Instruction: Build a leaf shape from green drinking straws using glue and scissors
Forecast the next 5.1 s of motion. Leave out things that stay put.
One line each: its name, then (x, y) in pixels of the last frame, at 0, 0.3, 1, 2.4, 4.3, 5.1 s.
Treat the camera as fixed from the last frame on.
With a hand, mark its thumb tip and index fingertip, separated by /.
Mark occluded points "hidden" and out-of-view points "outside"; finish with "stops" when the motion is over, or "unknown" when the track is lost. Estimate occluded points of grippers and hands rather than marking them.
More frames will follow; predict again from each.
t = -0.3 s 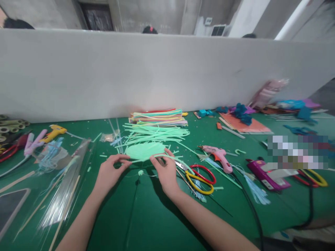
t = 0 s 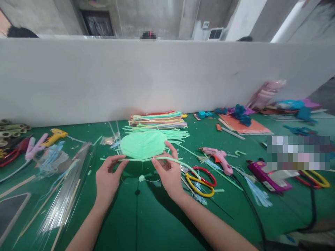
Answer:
green pipe-cleaner leaf: (143, 145) (141, 145) (139, 147) (135, 149) (113, 144) (127, 148)
red and yellow scissors: (193, 178) (193, 178) (193, 178) (193, 178) (204, 191) (169, 177)
green pipe-cleaner strip: (154, 159) (156, 163) (155, 163) (144, 165) (128, 154) (146, 161)
left hand: (127, 160)/(124, 156) (130, 160)/(129, 156) (131, 161)/(130, 160) (138, 165)/(138, 164) (122, 159)/(120, 157) (136, 164)/(135, 163)
right hand: (155, 158)/(154, 161) (154, 165)/(154, 163) (153, 163)/(159, 164) (159, 155)/(156, 158) (196, 224)/(195, 178) (159, 178)/(165, 175)

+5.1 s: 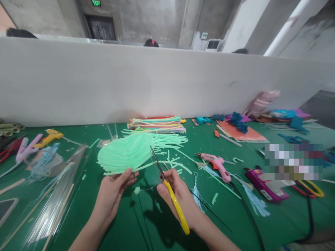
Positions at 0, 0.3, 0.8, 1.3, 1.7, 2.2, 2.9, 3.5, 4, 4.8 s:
green pipe-cleaner leaf: (126, 153) (127, 153) (128, 153) (130, 153) (130, 153) (106, 150) (127, 153) (141, 160) (142, 163) (142, 159)
red and yellow scissors: (168, 185) (168, 182) (167, 181) (168, 181) (169, 180) (172, 189) (171, 196) stops
green pipe-cleaner strip: (144, 167) (144, 167) (145, 167) (146, 168) (135, 172) (110, 168) (133, 172) (146, 181) (148, 183) (143, 179)
left hand: (134, 169)/(132, 168) (135, 170)/(133, 170) (136, 170)/(134, 170) (138, 170)/(136, 171) (137, 170)/(136, 170) (115, 163)/(115, 163) (136, 172)/(134, 170) (146, 180)/(147, 182) (149, 183)/(147, 173) (144, 177)/(139, 177)
right hand: (157, 185)/(163, 182) (158, 181)/(163, 180) (157, 180)/(163, 179) (158, 179)/(163, 180) (159, 176)/(166, 180) (175, 193)/(172, 183) (145, 178)/(149, 170) (148, 183)/(146, 185) (150, 184)/(150, 185) (155, 172)/(155, 177)

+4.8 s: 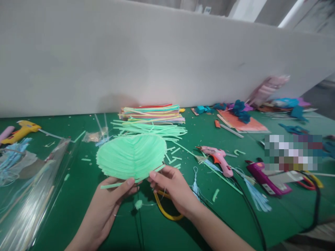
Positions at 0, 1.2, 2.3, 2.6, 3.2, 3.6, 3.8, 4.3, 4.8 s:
green pipe-cleaner leaf: (132, 157) (121, 156) (127, 158) (129, 160) (130, 158) (136, 160) (140, 156) (148, 152) (149, 152)
green pipe-cleaner strip: (134, 181) (119, 180) (129, 186) (131, 187) (131, 183) (137, 185) (140, 180) (148, 176) (152, 174)
left hand: (135, 179)/(130, 179) (128, 178)/(127, 173) (135, 182)/(130, 178) (137, 183)/(132, 179) (139, 181)/(134, 168) (139, 181)/(136, 179) (134, 177)/(132, 174) (120, 173)/(115, 173) (125, 182)/(132, 172)
right hand: (149, 174)/(149, 178) (144, 187)/(143, 183) (151, 182)/(150, 184) (151, 179)/(149, 181) (150, 172)/(158, 163) (144, 185)/(141, 177) (147, 178)/(145, 171) (153, 169)/(156, 167) (153, 170)/(156, 168)

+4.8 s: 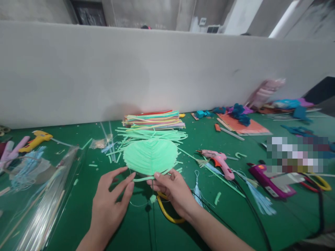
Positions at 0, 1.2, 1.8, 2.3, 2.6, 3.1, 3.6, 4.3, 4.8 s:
green pipe-cleaner leaf: (151, 157) (135, 172) (134, 171) (133, 168) (130, 180) (130, 198) (119, 205) stops
green pipe-cleaner strip: (154, 177) (141, 196) (139, 194) (140, 191) (147, 198) (150, 207) (142, 202) (146, 198) (144, 192)
left hand: (129, 185)/(136, 175) (129, 174)/(124, 165) (122, 171)/(122, 166) (121, 172)/(122, 165) (117, 189)/(118, 181) (133, 191)/(132, 180) (141, 224)/(140, 191) (133, 219)/(145, 197) (135, 220)/(146, 201)
right hand: (155, 173)/(158, 172) (141, 203)/(144, 187) (145, 196)/(146, 184) (152, 179)/(156, 181) (154, 182)/(160, 170) (151, 187)/(154, 177) (141, 200)/(140, 187) (150, 184)/(147, 185) (151, 184)/(147, 183)

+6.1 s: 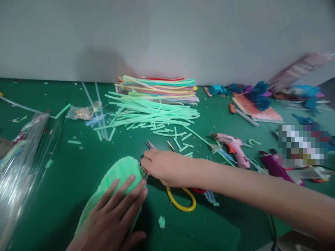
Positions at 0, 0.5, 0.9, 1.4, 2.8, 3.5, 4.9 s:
left hand: (140, 228)/(149, 194) (141, 226)/(149, 193) (141, 228)/(148, 195) (140, 224)/(146, 195) (138, 218)/(149, 193) (144, 230)/(149, 196) (143, 228)/(150, 195)
right hand: (156, 172)/(148, 169) (149, 173)/(143, 170) (147, 176)/(145, 177) (152, 196)/(142, 185) (145, 178)/(147, 178) (147, 168)/(148, 172) (156, 176)/(147, 166)

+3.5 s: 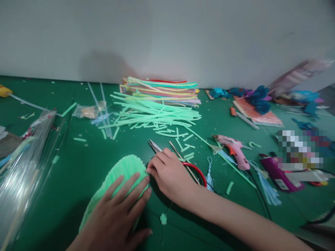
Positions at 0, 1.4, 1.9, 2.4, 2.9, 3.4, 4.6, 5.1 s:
green pipe-cleaner leaf: (115, 195) (115, 195) (115, 196) (119, 204) (117, 212) (109, 216) (112, 213) (114, 206)
green pipe-cleaner strip: hidden hidden hidden (141, 214) (148, 219) (143, 220) (145, 215) (147, 205)
left hand: (146, 226)/(151, 193) (146, 224)/(153, 193) (146, 230)/(151, 194) (125, 181)/(125, 159) (124, 186)/(122, 170) (119, 182)/(119, 175) (120, 185)/(120, 179) (117, 175)/(114, 174)
right hand: (150, 166)/(151, 170) (159, 174)/(151, 164) (155, 187)/(145, 177) (164, 199)/(162, 188) (154, 179)/(147, 177) (140, 195)/(141, 185) (144, 186)/(143, 174) (144, 178)/(141, 175)

